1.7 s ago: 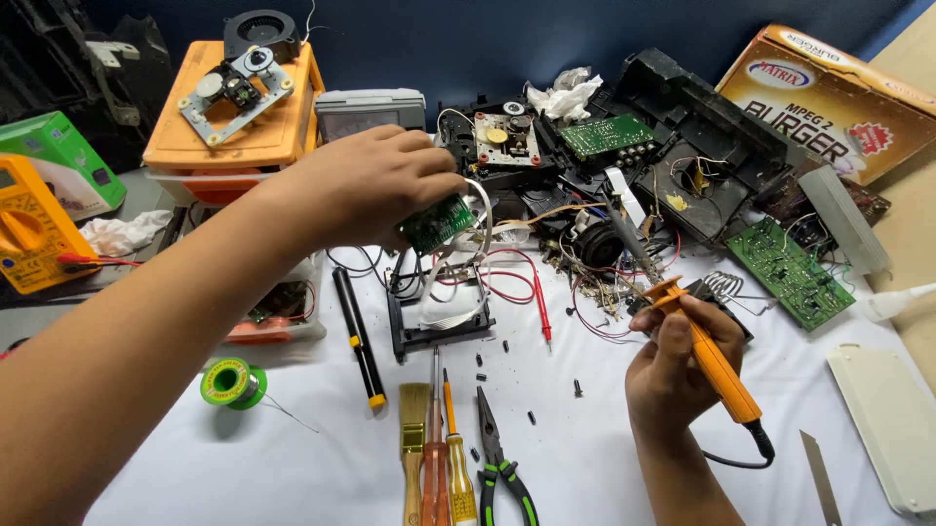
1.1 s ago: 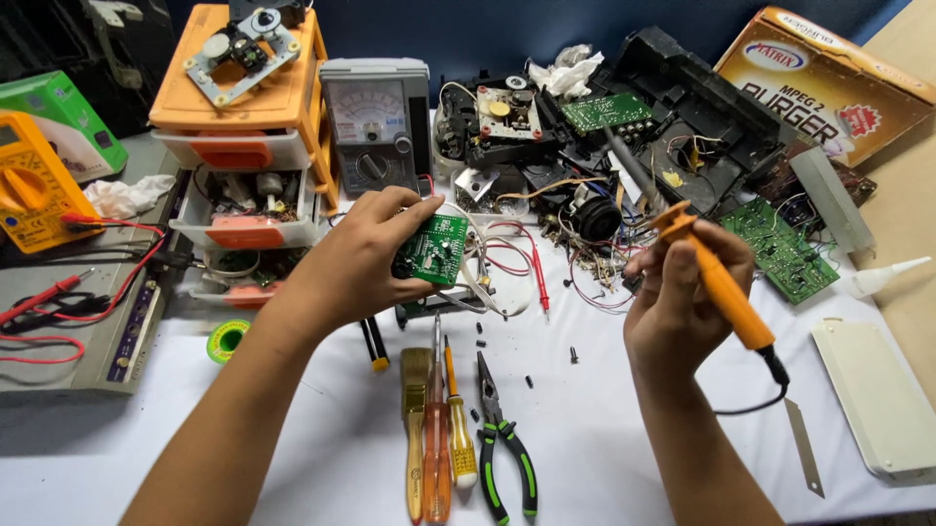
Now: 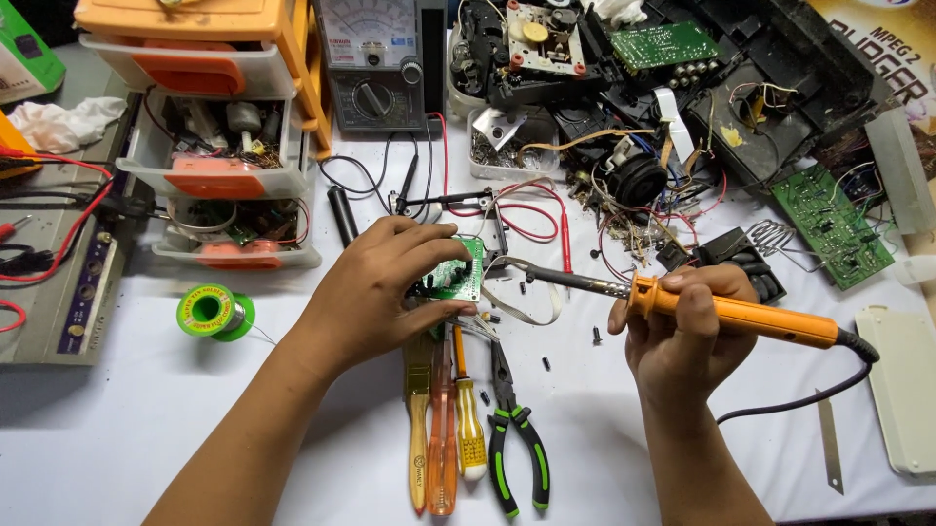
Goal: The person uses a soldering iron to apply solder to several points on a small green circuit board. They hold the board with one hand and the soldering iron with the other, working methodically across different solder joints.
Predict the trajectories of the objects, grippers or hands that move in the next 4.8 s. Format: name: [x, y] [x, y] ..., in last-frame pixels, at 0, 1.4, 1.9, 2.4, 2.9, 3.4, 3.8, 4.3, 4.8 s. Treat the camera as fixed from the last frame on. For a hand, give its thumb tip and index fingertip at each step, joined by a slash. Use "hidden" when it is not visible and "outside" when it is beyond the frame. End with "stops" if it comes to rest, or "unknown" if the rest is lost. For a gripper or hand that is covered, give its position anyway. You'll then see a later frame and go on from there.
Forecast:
orange soldering iron: [687, 304] [650, 317] [649, 321] [647, 332] [651, 333] [646, 331] [640, 336] [648, 337] [702, 316]
small green circuit board with ribbon cables: [450, 269] [460, 278] [460, 277] [460, 277] [461, 276] [461, 275] [461, 275] [460, 273] [472, 259]
right hand: [696, 285]/[682, 288] [635, 297]/[627, 305] [630, 301]/[623, 309] [636, 313]/[630, 319] [639, 314]/[635, 320] [626, 315]/[622, 320] [622, 320]/[617, 320] [633, 317]/[628, 320] [697, 290]/[686, 299]

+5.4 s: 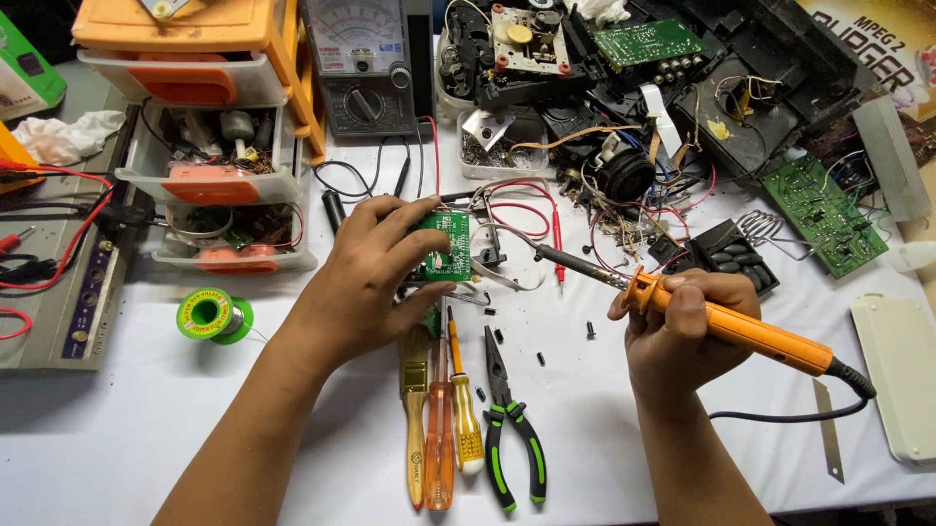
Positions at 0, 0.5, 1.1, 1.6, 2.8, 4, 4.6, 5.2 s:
orange soldering iron: [687, 307] [672, 311] [620, 340] [612, 340] [612, 337] [749, 284] [721, 287] [709, 283]
small green circuit board with ribbon cables: [440, 245] [443, 243] [448, 245] [451, 248] [454, 248] [455, 231] stops
left hand: [446, 285]/[456, 242] [452, 279]/[455, 242] [454, 281]/[457, 243] [457, 285]/[465, 245] [460, 285]/[464, 253] [468, 273]/[439, 234] [455, 250]/[432, 216] [432, 265]/[443, 232]
right hand: [676, 281]/[671, 289] [665, 293]/[662, 297] [608, 322]/[608, 322] [603, 325]/[601, 320] [599, 319]/[596, 317] [765, 267]/[744, 271] [736, 271]/[710, 274] [719, 266]/[705, 270]

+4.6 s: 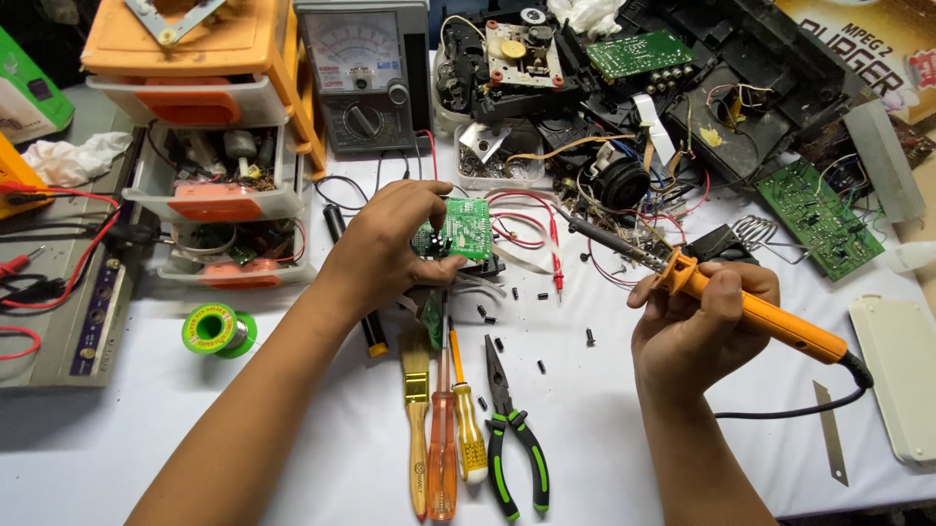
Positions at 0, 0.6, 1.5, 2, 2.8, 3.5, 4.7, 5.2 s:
orange soldering iron: [717, 292] [704, 289] [653, 319] [649, 327] [641, 323] stops
small green circuit board with ribbon cables: [455, 229] [457, 236] [493, 209] stops
left hand: [455, 261]/[432, 228] [433, 276]/[442, 243] [486, 250]/[486, 225] [491, 251]/[485, 227] [497, 251]/[490, 233] [496, 254]/[491, 241] [487, 248]/[491, 250] [486, 248]/[490, 249]
right hand: [730, 276]/[706, 280] [714, 272]/[700, 276] [644, 301]/[641, 299] [641, 312]/[639, 306] [632, 305]/[628, 302] [625, 308]/[623, 300] [632, 310]/[629, 302] [630, 314]/[626, 308]

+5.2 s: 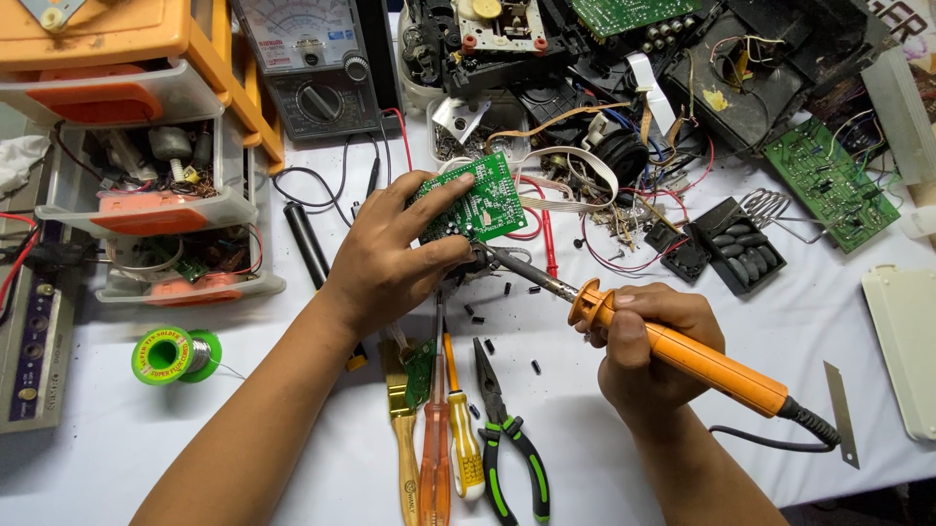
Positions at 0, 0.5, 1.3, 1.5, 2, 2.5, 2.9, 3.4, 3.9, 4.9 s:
orange soldering iron: [641, 330] [662, 329] [643, 326] [642, 325] [643, 327] [640, 329] [635, 327] [636, 327] [637, 327] [650, 328]
left hand: [467, 244]/[470, 248] [476, 249]/[465, 235] [480, 255]/[479, 226] [480, 254]/[479, 226] [481, 256]/[478, 227] [481, 255]/[475, 226] [481, 258]/[478, 229] [481, 258]/[480, 231] [483, 258]/[480, 227] [481, 257]/[487, 222]
right hand: [631, 316]/[626, 308] [657, 310]/[648, 302] [629, 308]/[625, 300] [628, 308]/[625, 303] [629, 309]/[624, 301] [631, 314]/[626, 306] [626, 312]/[621, 302] [628, 315]/[618, 305] [633, 306]/[629, 298] [639, 312]/[632, 304]

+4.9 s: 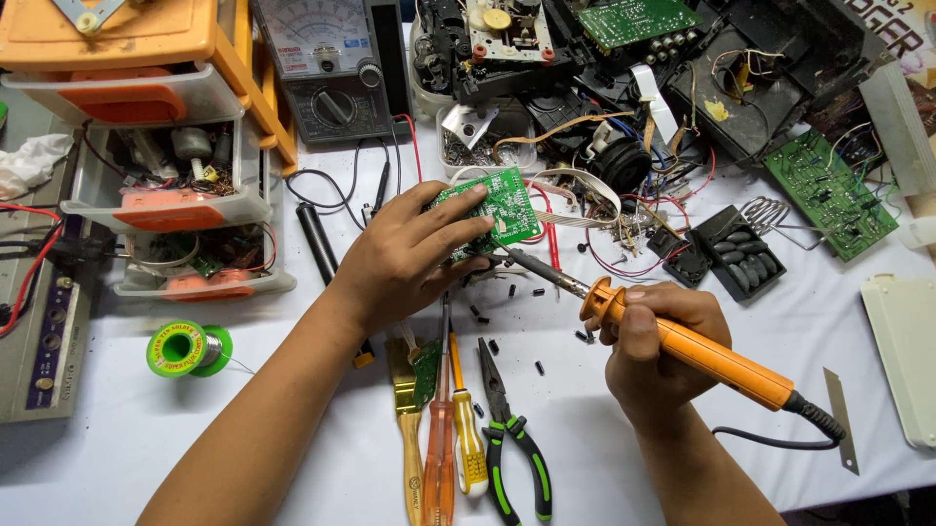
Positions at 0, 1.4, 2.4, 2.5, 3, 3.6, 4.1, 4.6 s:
orange soldering iron: [652, 329] [687, 321] [657, 334] [660, 334] [668, 320] [667, 309] [665, 310] [620, 297]
left hand: [488, 258]/[495, 224] [472, 250]/[483, 237] [473, 249]/[474, 233] [473, 249]/[471, 232] [480, 251]/[469, 229] [469, 241]/[458, 228] [458, 249]/[464, 226] [455, 241]/[460, 219]
right hand: [642, 313]/[635, 305] [674, 302]/[665, 294] [649, 316]/[645, 308] [649, 315]/[645, 309] [659, 300]/[652, 299] [655, 287]/[650, 290] [649, 287]/[647, 286] [610, 279]/[602, 275]

